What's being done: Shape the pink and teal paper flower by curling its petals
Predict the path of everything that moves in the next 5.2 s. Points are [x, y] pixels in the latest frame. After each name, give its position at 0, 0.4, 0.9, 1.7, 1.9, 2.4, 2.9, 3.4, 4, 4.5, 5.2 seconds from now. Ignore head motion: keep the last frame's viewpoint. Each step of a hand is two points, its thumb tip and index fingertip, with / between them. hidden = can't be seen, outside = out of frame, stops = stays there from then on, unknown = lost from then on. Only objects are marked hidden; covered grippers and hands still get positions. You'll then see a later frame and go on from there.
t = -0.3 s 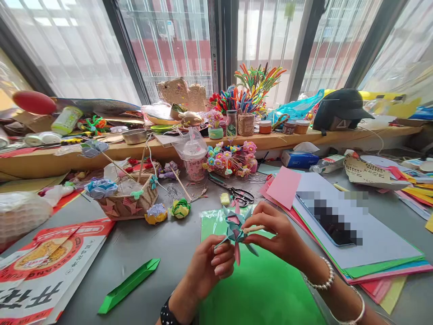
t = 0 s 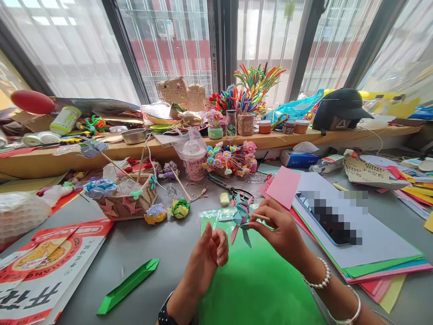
pink and teal paper flower: [241, 218] [232, 224] [235, 226] [235, 224] [237, 222] [236, 223] [235, 226] [234, 224] [232, 225] [234, 239] [227, 243]
wooden curling stick: [260, 222] [252, 225] [255, 225] [258, 230] [259, 230] [261, 229] [264, 225] [263, 238] [264, 246] [265, 223] [251, 226]
left hand: [221, 227]/[225, 248] [241, 238]/[243, 243] [241, 242]/[240, 249] [236, 239]/[236, 248] [237, 238]/[240, 244] [241, 238]/[240, 245] [238, 235]/[241, 243] [233, 237]/[236, 244] [227, 237]/[231, 240] [221, 235]/[227, 233] [218, 232]/[226, 224]
right hand: [249, 223]/[251, 225] [242, 227]/[242, 228] [243, 227]/[243, 230] [245, 231]/[242, 226] [244, 229]/[242, 232] [248, 224]/[244, 231] [250, 226]/[248, 218] [252, 224]/[246, 225] [250, 229]/[243, 230] [245, 223]/[248, 237] [238, 234]/[243, 244]

